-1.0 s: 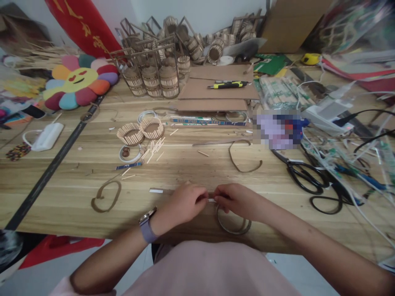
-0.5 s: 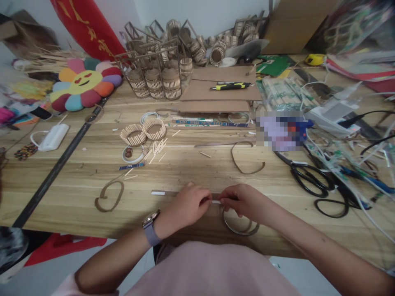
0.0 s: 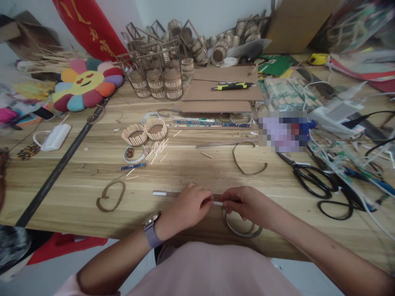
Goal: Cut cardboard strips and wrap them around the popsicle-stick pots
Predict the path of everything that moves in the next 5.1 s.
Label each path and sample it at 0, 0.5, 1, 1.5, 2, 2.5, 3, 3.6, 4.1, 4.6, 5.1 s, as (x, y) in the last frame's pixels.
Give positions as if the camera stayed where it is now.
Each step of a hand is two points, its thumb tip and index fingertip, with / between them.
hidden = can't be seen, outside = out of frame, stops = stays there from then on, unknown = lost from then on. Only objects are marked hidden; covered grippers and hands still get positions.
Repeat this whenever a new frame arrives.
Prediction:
left hand: (211, 201)/(211, 207) (203, 198)/(210, 193) (197, 196)/(203, 201) (197, 197)/(206, 201) (199, 198)/(210, 199) (199, 198)/(211, 200) (200, 200)/(210, 199) (203, 203)/(208, 197) (200, 200)/(209, 198) (211, 198)/(211, 206) (215, 195)/(210, 201)
right hand: (224, 203)/(221, 209) (225, 200)/(229, 204) (219, 199)/(223, 202) (218, 197)/(222, 203) (220, 198)/(223, 205) (221, 197)/(225, 208) (221, 197)/(226, 208) (221, 191)/(221, 198) unknown

